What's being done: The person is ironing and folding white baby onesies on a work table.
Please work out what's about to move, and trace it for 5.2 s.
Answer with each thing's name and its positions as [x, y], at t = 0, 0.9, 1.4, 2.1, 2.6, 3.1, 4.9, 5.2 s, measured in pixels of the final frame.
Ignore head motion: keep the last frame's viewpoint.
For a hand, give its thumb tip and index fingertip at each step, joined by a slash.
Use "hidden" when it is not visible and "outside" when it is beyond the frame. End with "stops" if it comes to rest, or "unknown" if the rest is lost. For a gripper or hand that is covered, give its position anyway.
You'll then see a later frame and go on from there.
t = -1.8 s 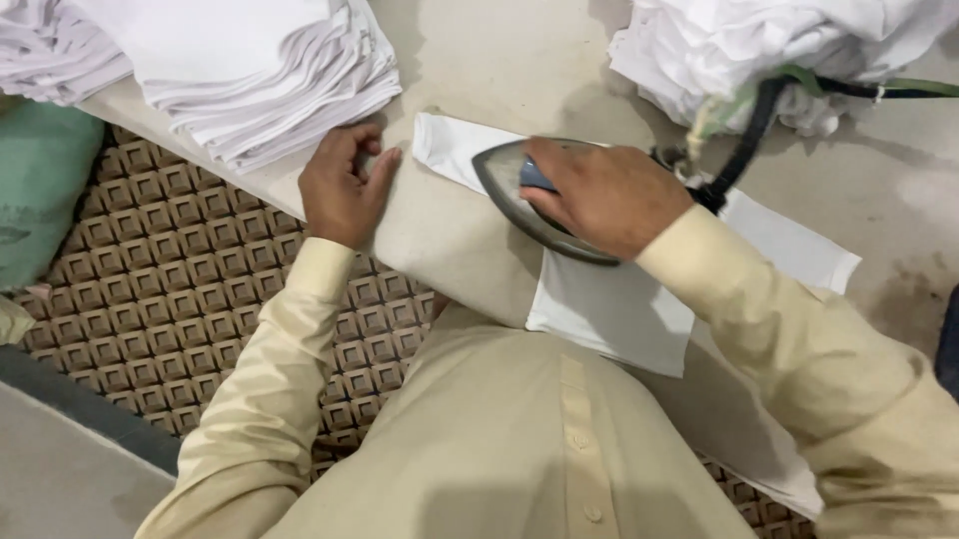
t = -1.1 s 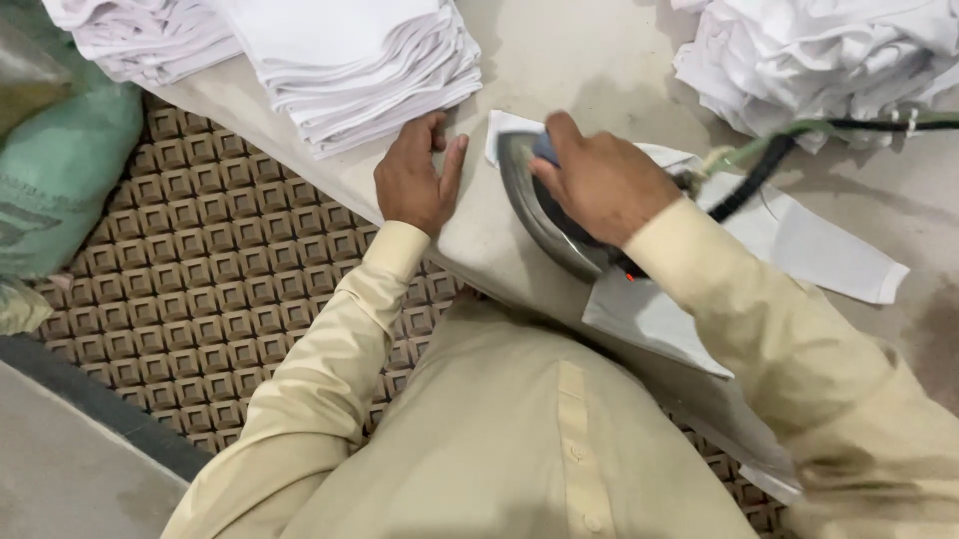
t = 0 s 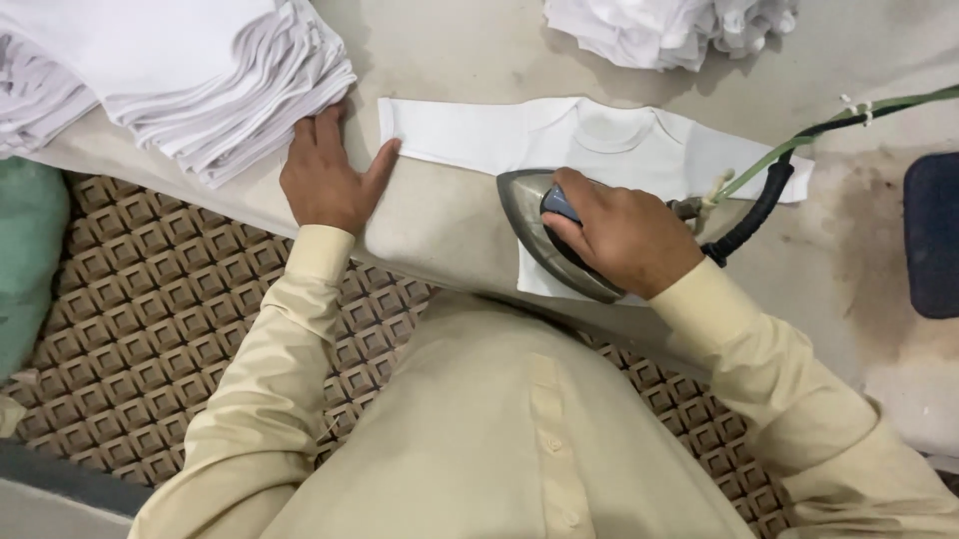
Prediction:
steam iron: [584, 237] hidden hidden [938, 235] stops
white baby shirt: [607, 180] [604, 208] [323, 173] outside stops
white baby shirt: hidden hidden hidden hidden hidden [672, 34] [667, 187] [665, 207]
left hand: [394, 138]/[339, 113] [408, 117]/[379, 106] outside outside [373, 154]/[372, 138] [513, 139]/[491, 73] [505, 176]/[515, 211] [524, 123]/[563, 96]

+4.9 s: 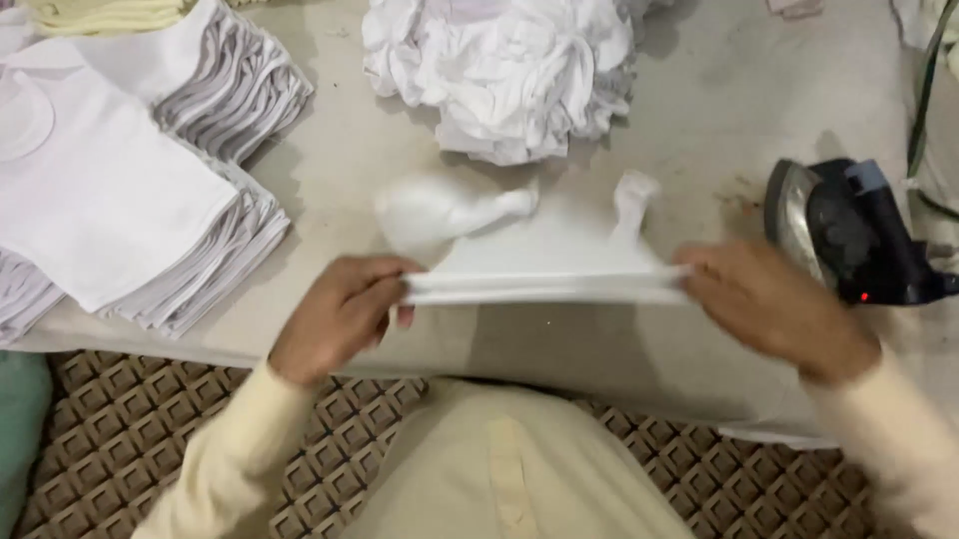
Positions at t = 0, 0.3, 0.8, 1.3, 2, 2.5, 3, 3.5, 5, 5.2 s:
white baby shirt: [539, 247] [538, 264] [522, 270] [522, 274] [499, 272] [496, 274] [520, 276] [519, 269] [525, 274] [524, 275]
left hand: [401, 269]/[419, 294] [398, 227]/[424, 201] [451, 358]/[460, 339] [412, 183]/[401, 175] [367, 230]/[357, 217] [356, 252]/[323, 225] [504, 243]/[472, 190] [515, 304]/[512, 285] [546, 192]/[542, 190] [549, 189]/[550, 174]
right hand: [684, 259]/[678, 273] [675, 233]/[646, 221] [601, 346]/[585, 324] [637, 184]/[638, 154] [476, 201]/[480, 192] [481, 221]/[465, 203] [456, 357]/[470, 353] [606, 314]/[609, 294] [685, 215]/[679, 200] [684, 218]/[680, 202]

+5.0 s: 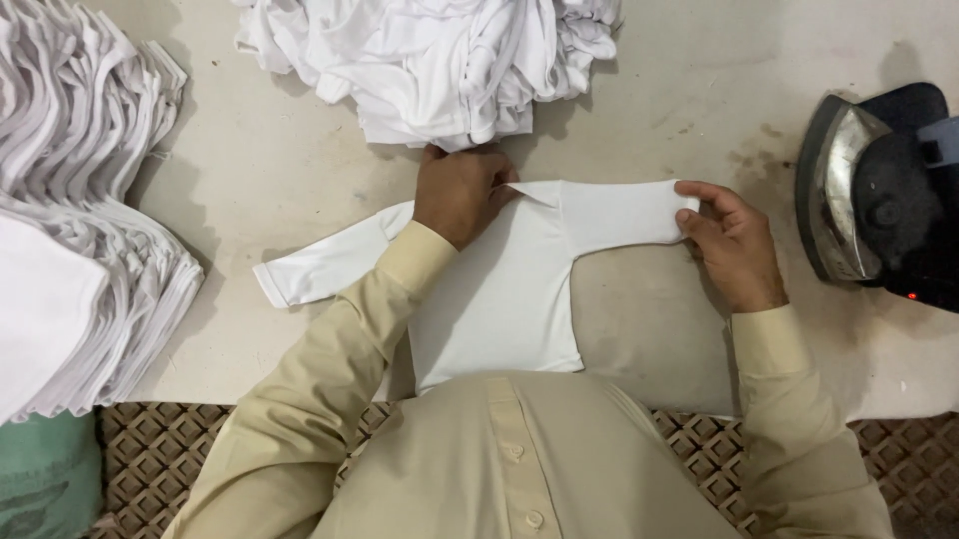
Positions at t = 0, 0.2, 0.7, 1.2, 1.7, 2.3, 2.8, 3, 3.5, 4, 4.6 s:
steam iron: [881, 198] [881, 198] [881, 198] [890, 199] [639, 221] [553, 201] [487, 224] [459, 220] [335, 272] [464, 303] [498, 353]
white baby shirt: [494, 284] [495, 284] [484, 281] [484, 281] [484, 281] [484, 281] [476, 316] [448, 317] [322, 430] stops
left hand: [509, 188]/[504, 186] [512, 187]/[511, 167] [575, 255]/[554, 188] [576, 259]/[553, 190] [570, 313]/[545, 282] [515, 366]/[506, 346] [276, 291]/[264, 260] [269, 299]/[258, 266] [201, 324]/[184, 317] [282, 332]/[284, 309] [289, 327]/[286, 309]
right hand: [682, 214]/[676, 192] [681, 215]/[678, 191] [571, 248]/[599, 194] [903, 144]/[945, 126] [621, 248]/[622, 194] [495, 188]/[524, 158] [417, 258]/[408, 213] [385, 275]/[367, 234] [236, 324]/[234, 283] [386, 342]/[401, 289] [433, 432]/[428, 390]

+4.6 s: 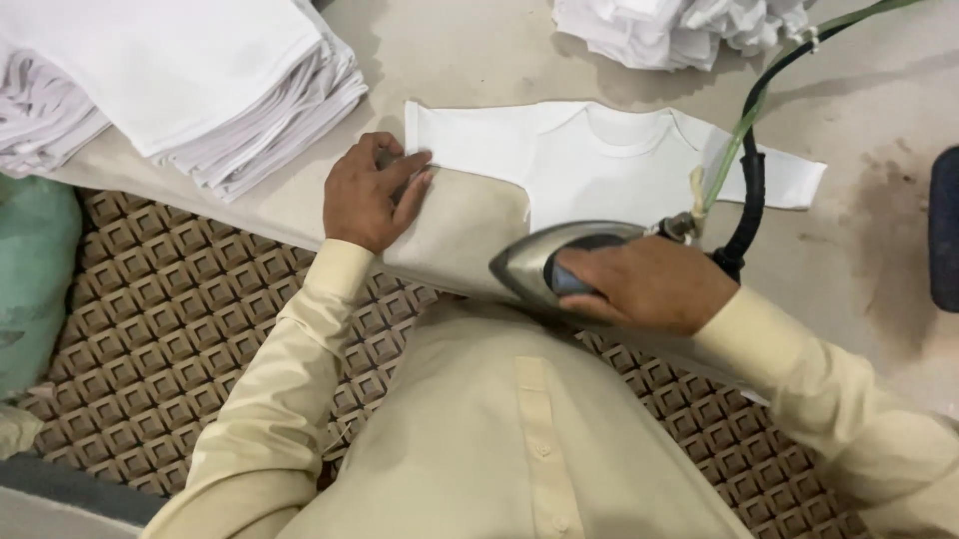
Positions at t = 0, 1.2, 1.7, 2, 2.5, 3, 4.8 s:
steam iron: [599, 273] outside stops
white baby shirt: [617, 195] [627, 205] [225, 121] outside outside stops
white baby shirt: hidden hidden hidden hidden hidden outside [508, 292]
left hand: [429, 177]/[427, 161] [427, 116]/[400, 112] outside outside outside [405, 187]/[414, 173] [455, 261]/[465, 254]
right hand: [569, 297]/[564, 263] [889, 160]/[936, 113] [640, 5]/outside unknown

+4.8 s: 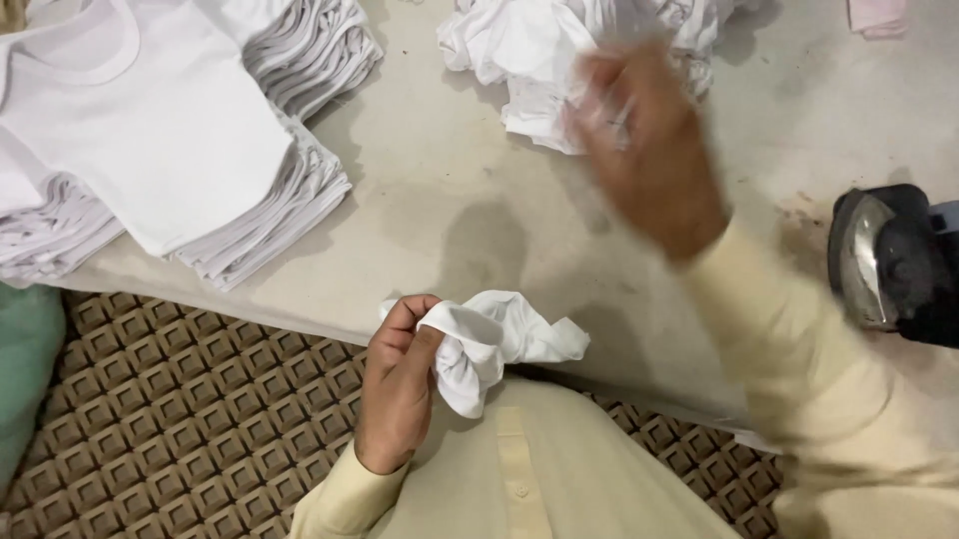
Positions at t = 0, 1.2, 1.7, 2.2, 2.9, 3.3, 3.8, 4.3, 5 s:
white baby shirt: [487, 341] [645, 132] [632, 190] [581, 266] [571, 276] [570, 273] [566, 267] [575, 260] [580, 266]
left hand: [438, 318]/[447, 312] [443, 280]/[454, 280] [506, 218]/[522, 187] [507, 307]/[509, 291] [430, 217]/[419, 223] [429, 214]/[424, 206] [428, 224]/[389, 203] [554, 236]/[530, 184] [583, 236]/[589, 228]
right hand: [522, 232]/[531, 196] [747, 286]/[704, 261] [801, 236]/[741, 223] [658, 316]/[651, 301] [581, 226]/[569, 214] [549, 188]/[551, 193] [549, 213]/[534, 196] [506, 340]/[505, 325] [716, 237]/[742, 213]

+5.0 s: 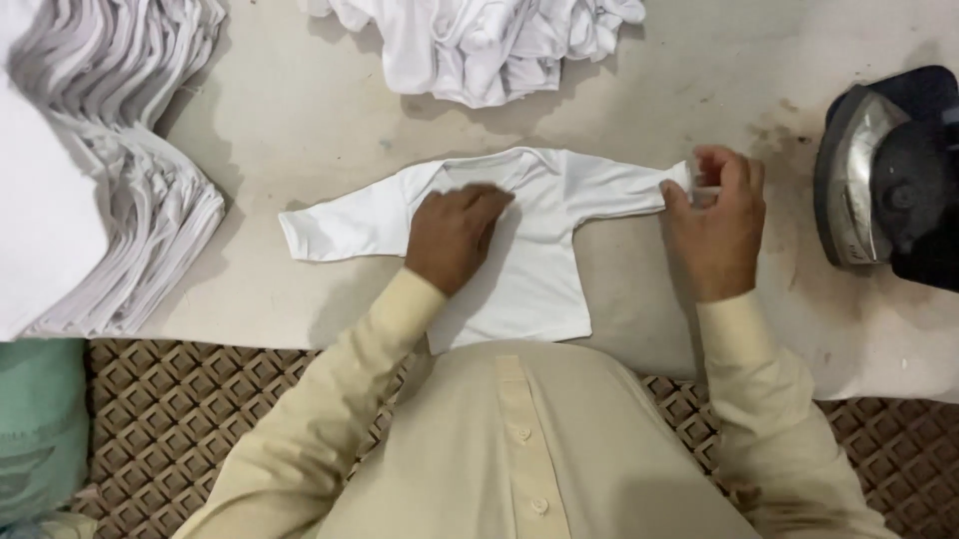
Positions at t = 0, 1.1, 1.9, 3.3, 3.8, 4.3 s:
steam iron: [892, 183] [892, 183] [892, 183] [528, 157] [425, 197] [351, 244]
white baby shirt: [502, 252] [511, 237] [501, 234] [465, 241] [434, 268] [405, 303]
left hand: [502, 216]/[509, 204] [523, 157]/[524, 143] [592, 209]/[566, 142] [304, 235]/[300, 230] [289, 252]/[269, 220] [221, 260]/[202, 249]
right hand: [659, 196]/[689, 163] [694, 180]/[686, 148] [600, 187]/[632, 138] [492, 150]/[487, 114] [376, 238]/[357, 205] [278, 260]/[261, 230]

